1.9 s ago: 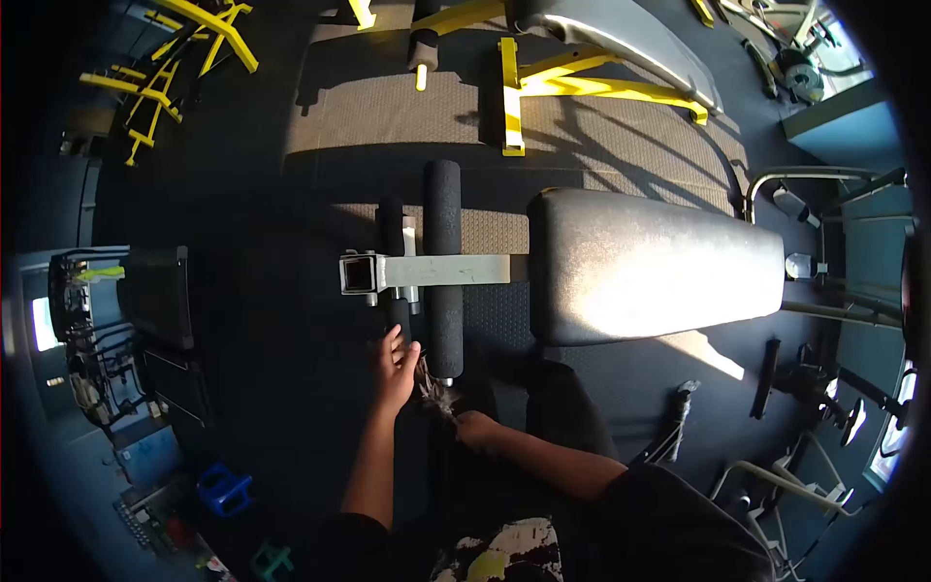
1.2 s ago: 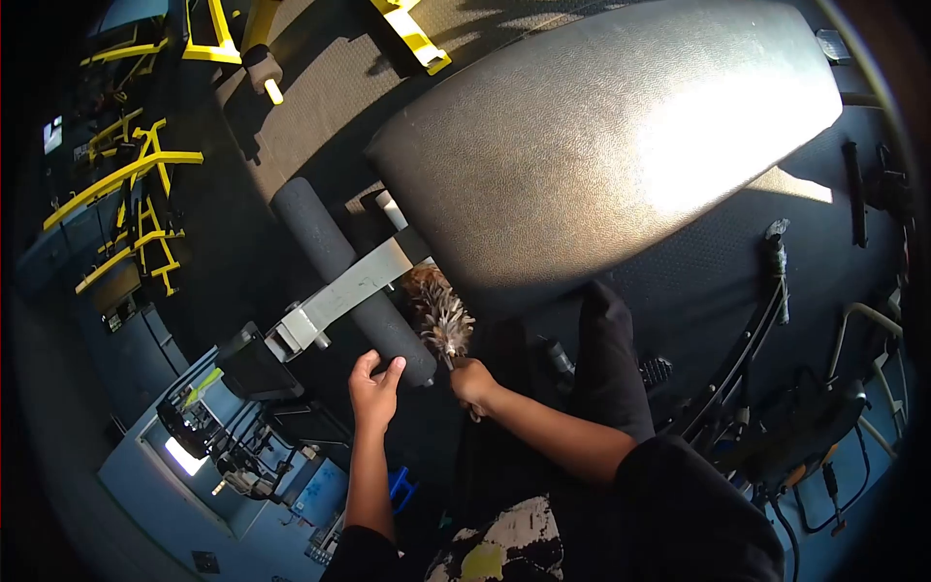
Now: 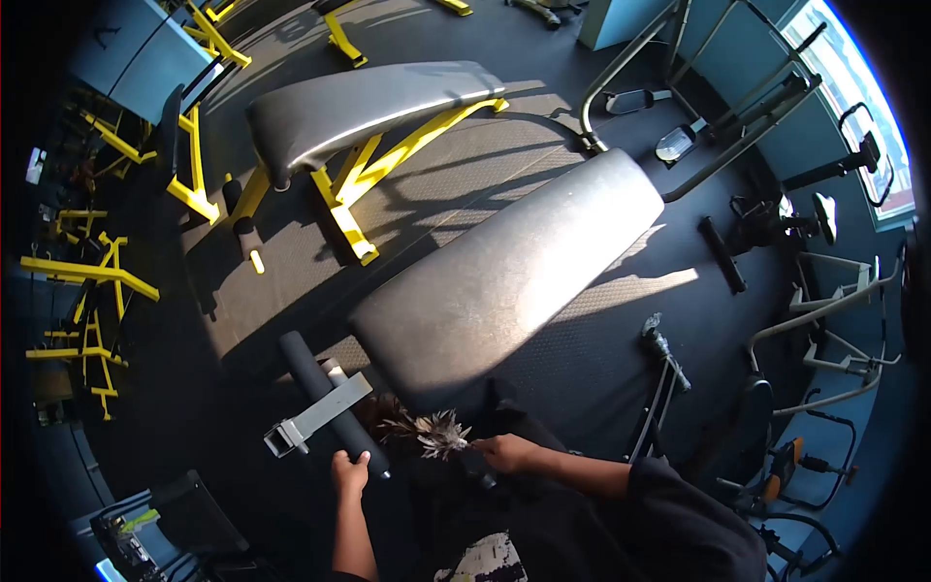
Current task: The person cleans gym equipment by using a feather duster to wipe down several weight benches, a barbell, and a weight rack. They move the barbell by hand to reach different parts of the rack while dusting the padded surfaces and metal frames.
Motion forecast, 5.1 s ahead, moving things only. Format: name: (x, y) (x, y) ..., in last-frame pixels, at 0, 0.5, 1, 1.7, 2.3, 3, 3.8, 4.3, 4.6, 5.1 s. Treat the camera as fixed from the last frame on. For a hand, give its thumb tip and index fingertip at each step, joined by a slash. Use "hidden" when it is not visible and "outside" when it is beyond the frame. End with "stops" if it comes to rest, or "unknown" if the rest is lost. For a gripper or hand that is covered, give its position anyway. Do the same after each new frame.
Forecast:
brown feather duster: (425, 432) (645, 392) (678, 350) (644, 259) (627, 242) (629, 270) (611, 243) (679, 269) (716, 273) (736, 189)
left hand: (369, 458)/(350, 451) (396, 434)/(380, 417) (496, 365)/(481, 378) (683, 222)/(682, 213) (663, 216)/(663, 214) (665, 216)/(665, 215) (663, 218)/(665, 215) (671, 218)/(668, 215) (673, 218)/(666, 216) (680, 208)/(678, 214)
right hand: (488, 454)/(475, 447) (677, 435)/(673, 429) (671, 414)/(669, 405) (646, 304)/(642, 305) (637, 275)/(634, 275) (650, 308)/(647, 309) (620, 268)/(614, 267) (695, 316)/(691, 320) (722, 313)/(719, 320) (771, 225)/(768, 233)

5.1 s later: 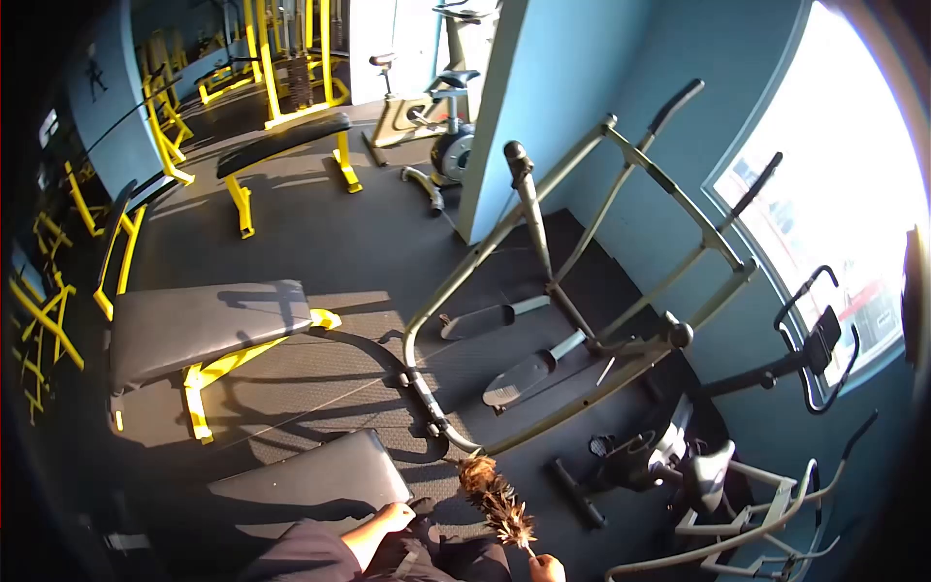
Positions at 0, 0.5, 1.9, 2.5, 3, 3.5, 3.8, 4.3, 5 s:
brown feather duster: (499, 503) (461, 395) (240, 273) (105, 298) (83, 348) (85, 294) (88, 332) (74, 347) (120, 390)
left hand: (411, 513)/(410, 518) (332, 466)/(334, 473) (259, 397)/(261, 401) (166, 379)/(165, 396) (114, 382)/(111, 385) (111, 385)/(109, 390) (104, 384)/(106, 400) (94, 389)/(98, 405) (92, 406)/(93, 391)
right hand: (530, 558)/(534, 559) (524, 438)/(529, 438) (279, 261)/(284, 263) (138, 260)/(133, 263) (88, 308)/(89, 317) (85, 271)/(89, 272) (92, 294)/(94, 303) (80, 318)/(83, 323) (145, 349)/(143, 350)

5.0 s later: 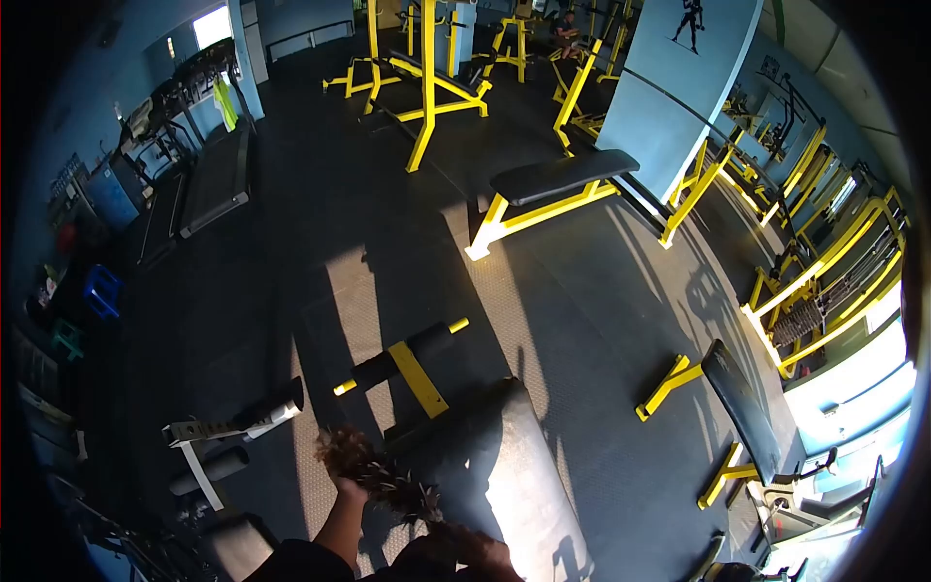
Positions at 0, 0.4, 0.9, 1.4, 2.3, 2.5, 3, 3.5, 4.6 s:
brown feather duster: (383, 480) (423, 461) (420, 469) (413, 532) (466, 522) (538, 541) outside outside (603, 550)
left hand: (323, 452)/(347, 429) (403, 453)/(398, 438) (390, 443)/(389, 437) (338, 438)/(340, 422) (518, 508)/(525, 492) (523, 505)/(525, 487) (551, 559)/(569, 542) (505, 571)/(541, 554) (509, 560)/(547, 527)
right hand: (462, 548)/(460, 528) (477, 539)/(477, 527) (455, 546)/(456, 546) (490, 562)/(488, 554) outside outside outside outside outside

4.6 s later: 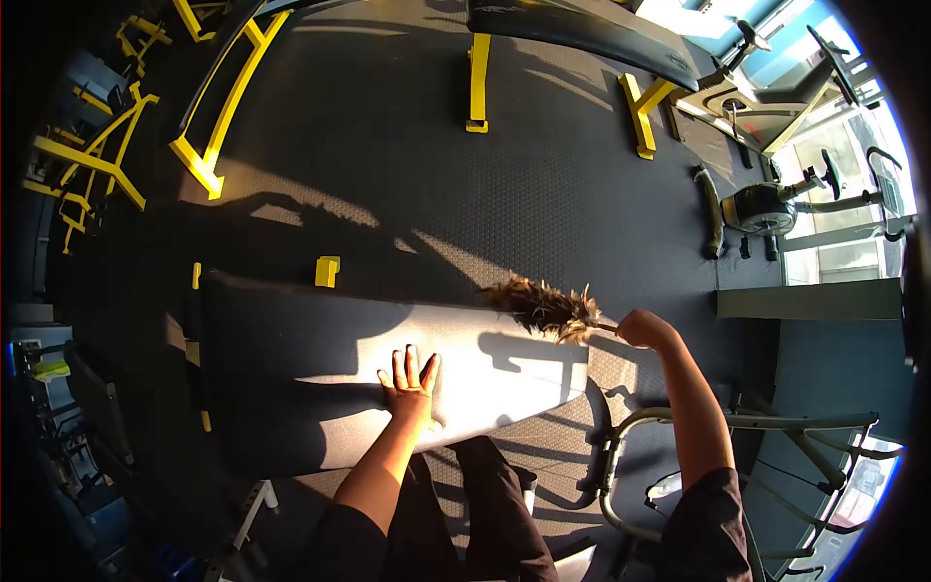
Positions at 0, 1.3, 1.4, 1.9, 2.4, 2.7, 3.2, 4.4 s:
brown feather duster: (550, 310) (205, 478) (252, 505) (590, 416) (566, 413) (380, 413) (169, 425) (158, 294)
left hand: (437, 431)/(434, 356) (246, 504)/(220, 490) (262, 528)/(237, 515) (345, 481)/(312, 452) (350, 529)/(318, 506) (318, 557)/(293, 543) (245, 526)/(236, 513) (145, 383)/(144, 373)
right hand: (628, 337)/(620, 338) (268, 493)/(266, 479) (325, 513)/(324, 498) (614, 454)/(613, 455) (572, 496)/(572, 494) (479, 512)/(480, 503) (244, 491)/(235, 468) (177, 345)/(182, 333)

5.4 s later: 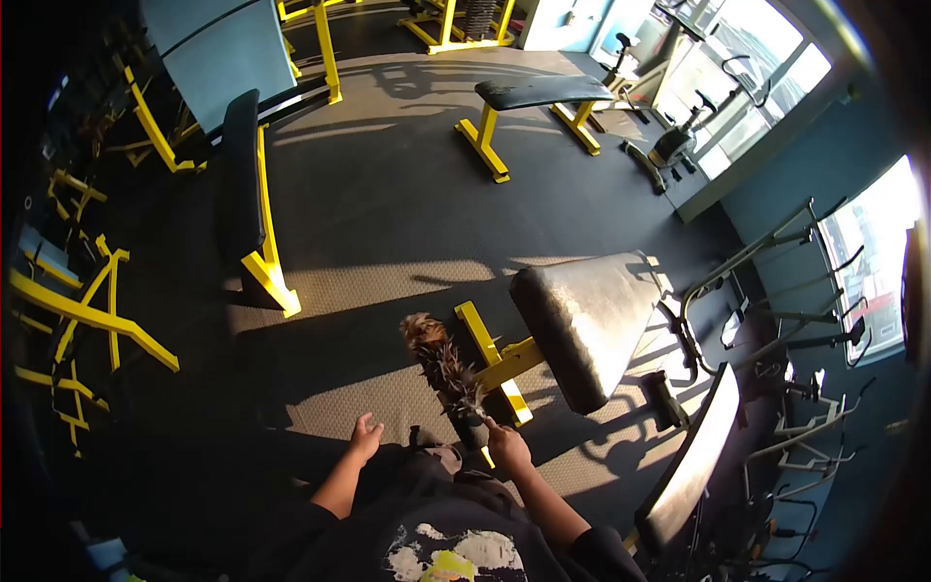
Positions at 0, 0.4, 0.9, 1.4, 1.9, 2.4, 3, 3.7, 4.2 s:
brown feather duster: (445, 371) (470, 439) (506, 449) (527, 451) (556, 405) (563, 373) (510, 404) (545, 455) (512, 365)
left hand: (383, 426)/(369, 414) (392, 433)/(381, 414) (388, 390)/(390, 371) (521, 397)/(547, 379) (611, 413)/(613, 409) stops
right hand: (494, 436)/(486, 423) (514, 495)/(508, 482) (507, 519)/(506, 508) (493, 508)/(496, 499) (543, 445)/(541, 440) (565, 399)/(563, 395) (504, 454)/(505, 443) (516, 489)/(520, 486) (497, 397)/(498, 390)

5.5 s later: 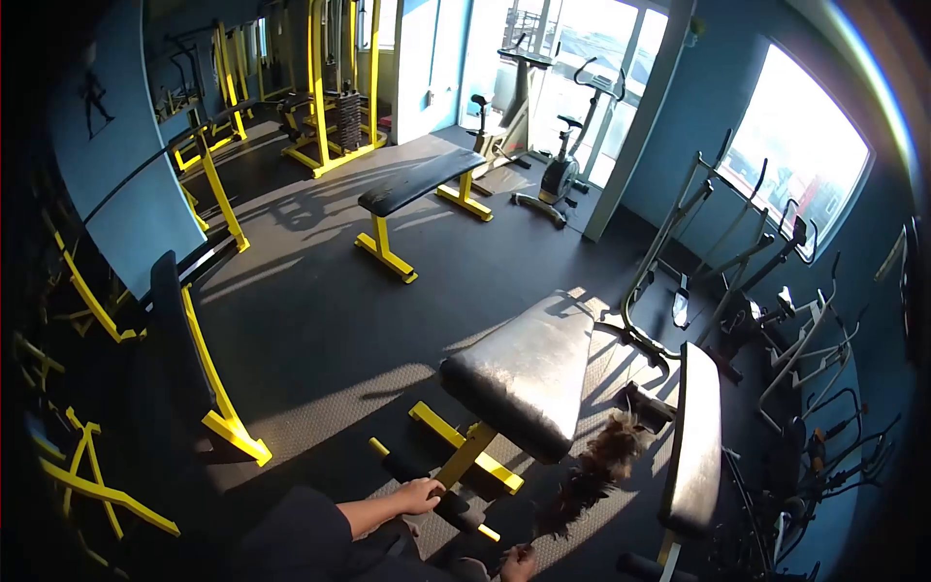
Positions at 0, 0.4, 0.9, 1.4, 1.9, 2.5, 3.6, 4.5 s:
brown feather duster: (589, 480) (420, 490) (329, 519) (241, 469) (206, 421) (152, 382) (245, 448) (225, 407)
left hand: (438, 501)/(442, 489) (284, 553)/(279, 549) outside outside (201, 510)/(203, 512) (189, 473)/(194, 482) (257, 444)/(258, 452) (240, 443)/(242, 449)
right hand: (514, 549)/(521, 546) (482, 542)/(483, 535) (387, 537)/(391, 534) (294, 511)/(302, 510) (241, 414)/(249, 415) (177, 356)/(174, 356) (252, 415)/(250, 422) (241, 389)/(236, 392)

